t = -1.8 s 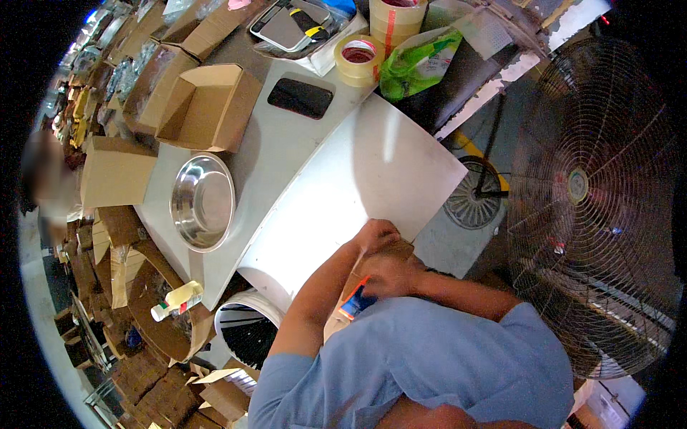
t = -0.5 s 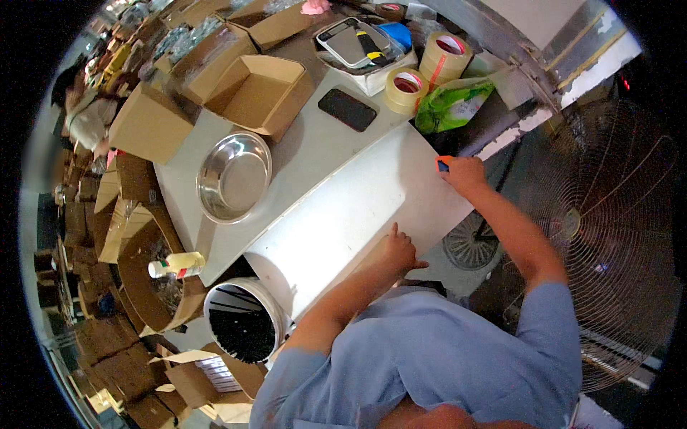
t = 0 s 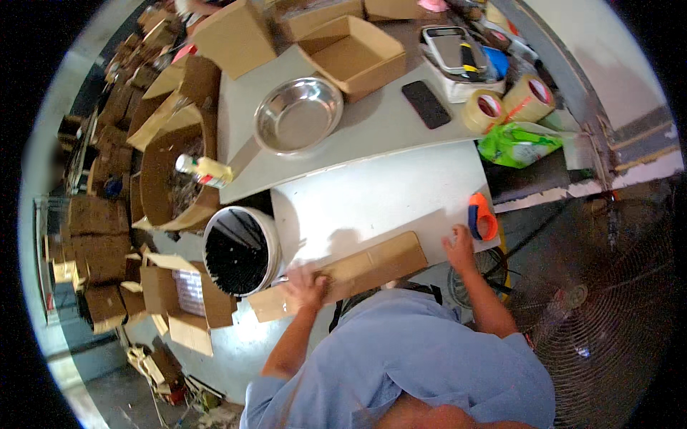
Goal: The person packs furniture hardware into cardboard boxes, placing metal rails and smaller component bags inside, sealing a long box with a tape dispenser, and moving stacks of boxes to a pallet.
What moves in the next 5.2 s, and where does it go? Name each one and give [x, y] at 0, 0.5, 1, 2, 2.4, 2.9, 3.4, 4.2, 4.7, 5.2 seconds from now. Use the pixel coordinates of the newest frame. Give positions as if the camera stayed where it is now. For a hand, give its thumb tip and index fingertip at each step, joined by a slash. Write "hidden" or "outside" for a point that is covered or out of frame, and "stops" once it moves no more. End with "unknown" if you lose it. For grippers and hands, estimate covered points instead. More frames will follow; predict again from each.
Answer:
long sealed cardboard box: [341, 276] [347, 277] [368, 337] outside outside outside outside hidden hidden hidden
bundle of flat cardboard blanks: hidden hidden [442, 415] [442, 415] [442, 415] [444, 416] [457, 382] [446, 356] [403, 360] [360, 356]
left hand: [332, 277]/[317, 262] [259, 286]/[269, 284] [303, 278]/[312, 278] outside [421, 406]/[432, 402] [416, 424]/[438, 423] [435, 389]/[455, 386] [464, 357]/[458, 344] [395, 329]/[382, 322] [277, 314]/[282, 311]
right hand: [455, 239]/[465, 229] [419, 258]/[419, 251] [418, 365]/[417, 359] outside outside outside [404, 380]/[407, 378] [428, 365]/[426, 365] [410, 374]/[407, 367] [357, 389]/[357, 392]

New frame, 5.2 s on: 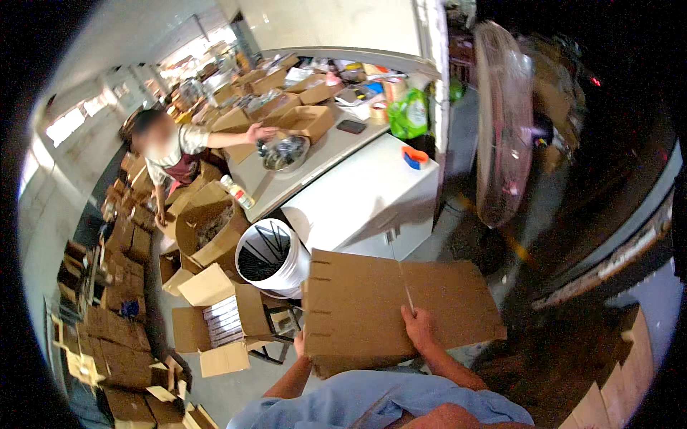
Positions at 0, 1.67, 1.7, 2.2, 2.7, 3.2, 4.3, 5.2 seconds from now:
orange and blue tape dispenser: [414, 158] [419, 157] [422, 157] [411, 144] [376, 112] [323, 148] stops
bundle of flat cardboard blanks: [397, 309] [349, 227] [350, 226] [350, 225] [363, 200] [347, 191] stops
white binding strap: [405, 281] [342, 225] [344, 224] [348, 218] [362, 190] [349, 183] [345, 175] [348, 191]
yellow and black utility knife: hidden [360, 98] [360, 98] [360, 98] [360, 98] [360, 98] [364, 144] [352, 165]
left hand: [308, 326]/[313, 330] [274, 296]/[281, 297] [274, 295]/[281, 296] [277, 279]/[282, 280] [292, 246]/[296, 246] [308, 216]/[292, 215] [349, 177]/[354, 185] [352, 175]/[353, 180]
right hand: [403, 309]/[410, 321] [421, 167]/[420, 168] [422, 167]/[422, 169] [413, 147]/[412, 152] [390, 121]/[386, 119] [334, 140]/[331, 141] [371, 148]/[363, 152] [364, 168]/[355, 164]

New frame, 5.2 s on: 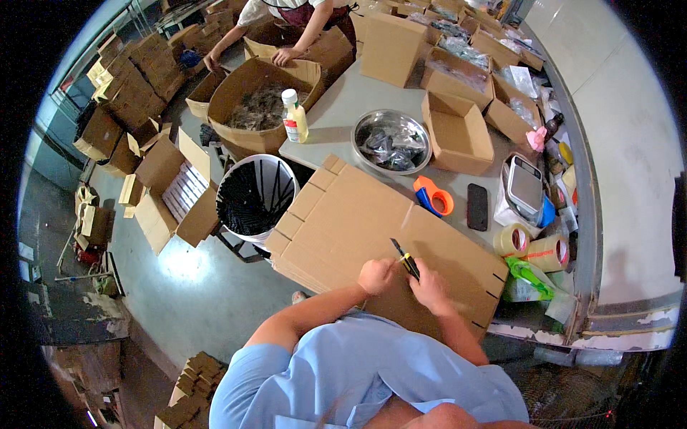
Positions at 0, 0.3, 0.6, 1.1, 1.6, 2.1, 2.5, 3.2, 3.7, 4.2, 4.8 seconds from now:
white binding strap: [364, 279] [354, 287] [320, 312] [258, 342] [112, 391] [145, 382] hidden hidden hidden hidden hidden
yellow and black utility knife: [409, 263] [495, 230] [525, 192] stops
single cardboard box blank: hidden hidden hidden hidden hidden [395, 244] [395, 244] [393, 259] [390, 252] [359, 236] [359, 236]
left hand: [394, 270]/[391, 270] [346, 289]/[345, 300] [299, 336]/[292, 333] [213, 385]/[213, 385] [147, 415]/[149, 411] [171, 332]/[160, 332] [312, 255]/[315, 234] [363, 229]/[376, 193] [361, 252]/[358, 227] [259, 212]/[247, 202] [195, 245]/[184, 236]
right hand: [411, 279]/[415, 263] [487, 237]/[500, 222] [515, 207]/[529, 194] [342, 309]/[341, 282] [273, 298]/[267, 277] [340, 290]/[350, 269] [441, 265]/[461, 234] [433, 266]/[449, 235] [425, 273]/[447, 261] [409, 234]/[425, 215] [267, 187]/[271, 180]

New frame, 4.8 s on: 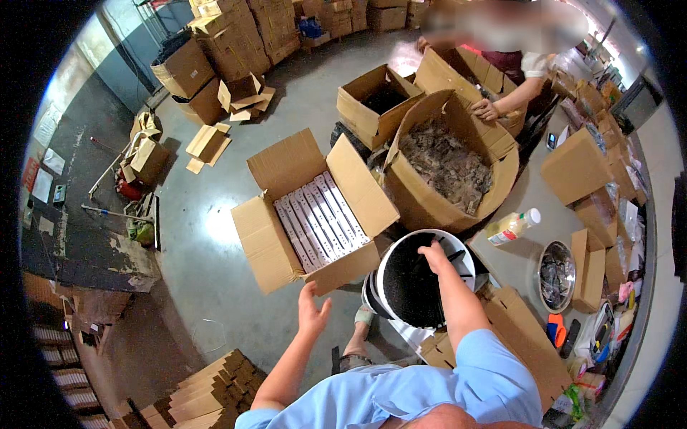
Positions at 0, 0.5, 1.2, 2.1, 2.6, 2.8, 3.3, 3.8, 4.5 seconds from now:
single cardboard box blank: [515, 338] [515, 338] [515, 338] [515, 338] [526, 356] [510, 360] [500, 357] stops
bunch of black rods: [442, 263] [452, 270] [501, 347] [519, 349] [522, 346] [523, 346] [520, 351] [518, 353] [529, 361]
white metal drawer rails: hidden hidden [328, 221] [512, 354] [523, 346] [523, 346] [511, 356] [508, 359] [515, 345]
left hand: [330, 300]/[316, 283] [339, 248]/[333, 240] [336, 212]/[334, 218] [498, 351]/[511, 343] [500, 341]/[514, 332] [505, 343]/[519, 335] [489, 344]/[500, 315] [487, 344]/[491, 313] [488, 344]/[494, 310]
right hand: [420, 249]/[422, 241] [441, 262]/[444, 259] [544, 373]/[539, 369] [538, 364]/[530, 364] [549, 393]/[550, 395] [527, 411]/[534, 411] [517, 378]/[539, 364] [513, 379]/[533, 364] [518, 365]/[527, 355]

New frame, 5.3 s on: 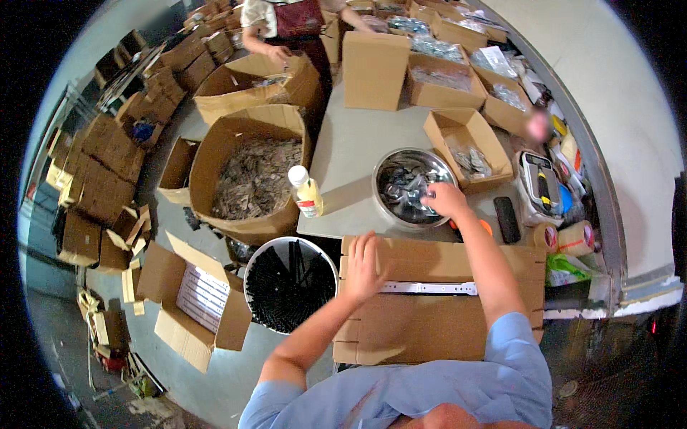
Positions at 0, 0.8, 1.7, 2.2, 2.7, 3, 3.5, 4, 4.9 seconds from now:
clear bag of black casters: [421, 197] [485, 297] [487, 299] [488, 300] [497, 299] [513, 297] [507, 293] [515, 293] [515, 293]
clear bag of black casters: hidden hidden [419, 216] [481, 254] [502, 288] [513, 293] [513, 296] [504, 294] [504, 294]
clear bag of black casters: hidden hidden [398, 209] [445, 243] [492, 290] [494, 297] [496, 296] [485, 294] [485, 294]
bunch of black bent hooks: hidden hidden hidden [421, 203] [421, 203] [421, 203] [421, 203] [417, 196] [363, 261]
small clear bag of screws: hidden hidden hidden hidden hidden hidden hidden [416, 216] [445, 221]
left hand: [388, 262]/[377, 237] [392, 203]/[399, 196] [399, 204]/[400, 196] [438, 250]/[434, 236] [494, 308]/[497, 291] [506, 319]/[516, 300] [496, 301]/[499, 273] [399, 200]/[398, 192] [370, 259]/[369, 256]
right hand: [424, 200]/[429, 196] [494, 289]/[494, 289] [421, 223]/[422, 219] [493, 253]/[488, 248] [502, 310]/[505, 305] [522, 299]/[527, 286] [517, 287]/[520, 279] [532, 275]/[532, 270] [461, 233]/[453, 224]

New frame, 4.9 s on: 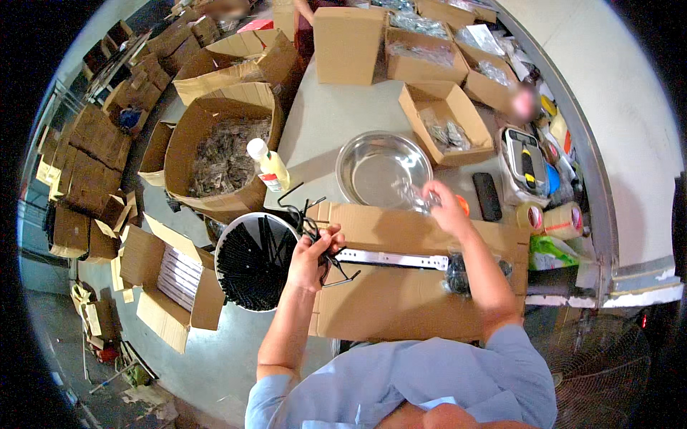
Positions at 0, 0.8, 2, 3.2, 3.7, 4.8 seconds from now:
single cardboard box blank: [416, 273] [416, 273] [416, 273] [403, 265] [392, 268] [409, 279]
bunch of black bent hooks: [318, 236] [412, 297] [476, 268] [469, 279] stops
small clear bag of screws: [414, 197] [421, 295] [425, 295] [433, 290] [421, 297] [417, 286]
shallow open cardboard box: [445, 122] [445, 122] [445, 122] [450, 122] [433, 184] [404, 212]
clear bags of silver hardware: [447, 133] [447, 133] [447, 133] [450, 138] [450, 202] [368, 272]
left hand: [329, 235]/[328, 232] [412, 294]/[414, 291] [408, 325]/[426, 307] [420, 307]/[428, 290] [425, 316]/[429, 300] [422, 321]/[415, 304]
right hand: [430, 209]/[421, 199] [442, 278]/[429, 287] [465, 280]/[467, 261] [463, 160]/[458, 159] [474, 240]/[474, 210] [454, 257]/[452, 237]

